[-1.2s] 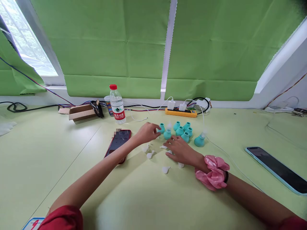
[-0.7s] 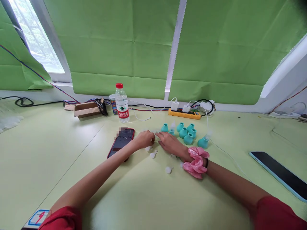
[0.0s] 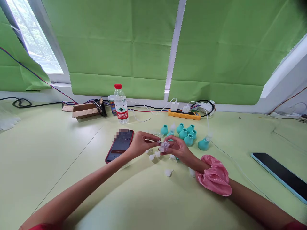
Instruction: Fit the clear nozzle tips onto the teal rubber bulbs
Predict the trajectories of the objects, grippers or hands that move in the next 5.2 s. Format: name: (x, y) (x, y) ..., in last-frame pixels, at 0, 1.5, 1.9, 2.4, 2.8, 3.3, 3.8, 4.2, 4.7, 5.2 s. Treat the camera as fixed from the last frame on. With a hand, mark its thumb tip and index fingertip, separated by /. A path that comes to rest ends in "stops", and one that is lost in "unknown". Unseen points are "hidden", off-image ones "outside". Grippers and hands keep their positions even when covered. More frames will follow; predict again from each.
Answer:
teal rubber bulb: (189, 140) (189, 140) (189, 140) (189, 140) (189, 140) (189, 140) (189, 140) (188, 141) (160, 152) (152, 144)
clear nozzle tip: (164, 146) (165, 145) (165, 145) (166, 144) (165, 144) (163, 149) (161, 145) (159, 141) (162, 139) (169, 140)
left hand: (161, 144)/(161, 141) (163, 143)/(164, 140) (163, 143)/(165, 139) (163, 149)/(169, 140) (162, 139)/(164, 136) (166, 150)/(167, 150) (163, 145)/(165, 145) (163, 142)/(164, 142) (161, 137)/(163, 144) (156, 133)/(160, 138)
right hand: (165, 150)/(166, 143) (166, 148)/(166, 142) (167, 146)/(168, 142) (167, 146)/(167, 141) (164, 148)/(169, 143) (162, 155)/(166, 150) (186, 137)/(191, 133) (188, 140)/(188, 139) (161, 156)/(166, 149) (168, 145)/(167, 139)

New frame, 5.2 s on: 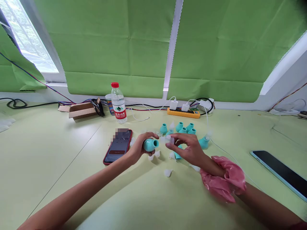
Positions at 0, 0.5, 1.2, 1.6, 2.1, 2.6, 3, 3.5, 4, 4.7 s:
teal rubber bulb: (150, 145) (149, 142) (152, 146) (155, 147) (146, 135) (148, 138) (151, 143) (151, 145) (153, 145) (188, 144)
clear nozzle tip: (168, 140) (165, 142) (165, 147) (168, 146) (159, 132) (160, 135) (164, 142) (165, 148) (166, 146) (191, 138)
translucent white teardrop cap: (172, 155) (172, 155) (172, 155) (172, 155) (172, 155) (172, 155) (171, 142) (173, 149) (173, 146) (193, 135)
left hand: (154, 134)/(159, 138) (160, 144)/(160, 145) (163, 154)/(160, 150) (166, 155)/(163, 147) (158, 139)/(155, 135) (160, 142)/(158, 137) (163, 148)/(163, 140) (164, 154)/(165, 145) (168, 153)/(167, 143) (149, 151)/(152, 148)
right hand: (167, 146)/(166, 140) (169, 148)/(168, 146) (167, 151)/(168, 153) (167, 151)/(168, 155) (165, 151)/(165, 144) (172, 157)/(174, 156) (171, 147)/(171, 141) (173, 158)/(169, 152) (171, 152)/(167, 145) (189, 135)/(193, 137)

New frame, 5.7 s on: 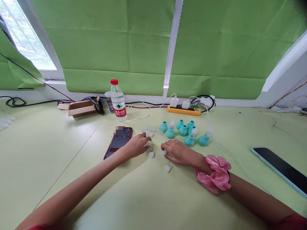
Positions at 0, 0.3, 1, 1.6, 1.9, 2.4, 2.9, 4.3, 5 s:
clear nozzle tip: hidden hidden hidden (154, 131) (155, 139) (162, 145) stops
left hand: (148, 145)/(151, 141) (152, 147)/(154, 146) (150, 147)/(149, 150) (148, 149)/(148, 153) (148, 144)/(151, 144) (157, 146)/(159, 144) (158, 145)/(161, 144) (163, 144)/(161, 145) (163, 146)/(162, 148)

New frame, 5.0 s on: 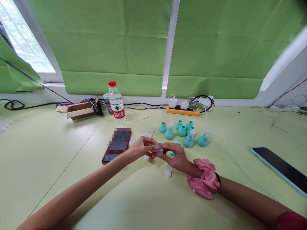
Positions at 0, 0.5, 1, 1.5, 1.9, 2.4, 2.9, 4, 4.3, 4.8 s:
teal rubber bulb: (176, 149) (176, 149) (174, 152) (172, 142) (172, 142) (168, 154) (167, 158) (172, 148) (172, 149) (174, 147)
clear nozzle tip: (159, 149) (156, 143) (157, 139) (155, 143) (156, 140) (156, 154) (158, 158) (161, 141) stops
translucent white teardrop cap: (147, 157) (147, 157) (147, 157) (147, 157) (147, 157) hidden hidden (152, 132) (154, 135) (154, 136)
left hand: (161, 147)/(161, 149) (157, 144)/(159, 143) (158, 140)/(162, 136) (163, 148)/(159, 148) (162, 144)/(160, 146) (159, 156)/(149, 158) (158, 148)/(150, 161) (153, 132)/(153, 130) (155, 133)/(150, 136) (153, 134)/(152, 137)
right hand: (158, 155)/(156, 148) (170, 137)/(165, 132) (178, 153)/(171, 153) (167, 147)/(163, 140) (167, 147)/(161, 141) (165, 155)/(162, 154) (163, 167)/(163, 165) (162, 144)/(163, 149) (161, 145)/(163, 150) (163, 147)/(164, 146)

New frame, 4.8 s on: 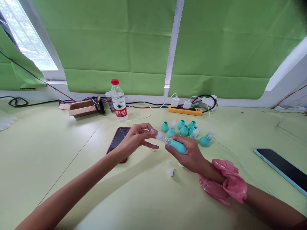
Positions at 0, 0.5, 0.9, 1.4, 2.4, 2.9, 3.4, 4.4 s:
teal rubber bulb: (178, 147) (179, 152) (181, 154) (177, 152) (171, 142) stops
clear nozzle tip: (166, 140) (166, 143) (166, 144) (165, 141) (172, 136) stops
clear nozzle tip: hidden hidden hidden hidden (152, 134) (152, 134) (151, 134) (161, 138)
translucent white teardrop cap: (158, 135) (159, 136) (160, 138) (160, 136) (173, 132) stops
left hand: (157, 133)/(156, 136) (160, 133)/(158, 138) (162, 136)/(160, 139) (162, 136)/(162, 138) (152, 148)/(155, 149) (154, 150)/(160, 150) (149, 134)/(152, 130) (164, 139)/(163, 137)
right hand: (167, 146)/(167, 145) (169, 142)/(167, 151) (169, 142)/(169, 155) (167, 145)/(165, 152) (171, 140)/(173, 138) (174, 166)/(169, 157) (172, 158)/(171, 160) (168, 149)/(165, 149)

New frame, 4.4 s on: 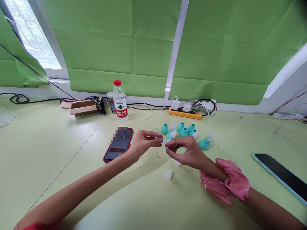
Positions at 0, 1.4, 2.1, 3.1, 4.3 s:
teal rubber bulb: (181, 127) (181, 127) (181, 127) (181, 128) (175, 134)
clear nozzle tip: (161, 139) (164, 142) (167, 143) (170, 146) (155, 127)
left hand: (164, 140)/(163, 139) (169, 146)/(164, 136) (170, 147)/(169, 137) (172, 153)/(170, 143) (157, 129)/(156, 125)
right hand: (168, 150)/(165, 150) (171, 146)/(165, 141) (171, 148)/(166, 139) (183, 127)/(180, 123) (168, 137)/(165, 131)

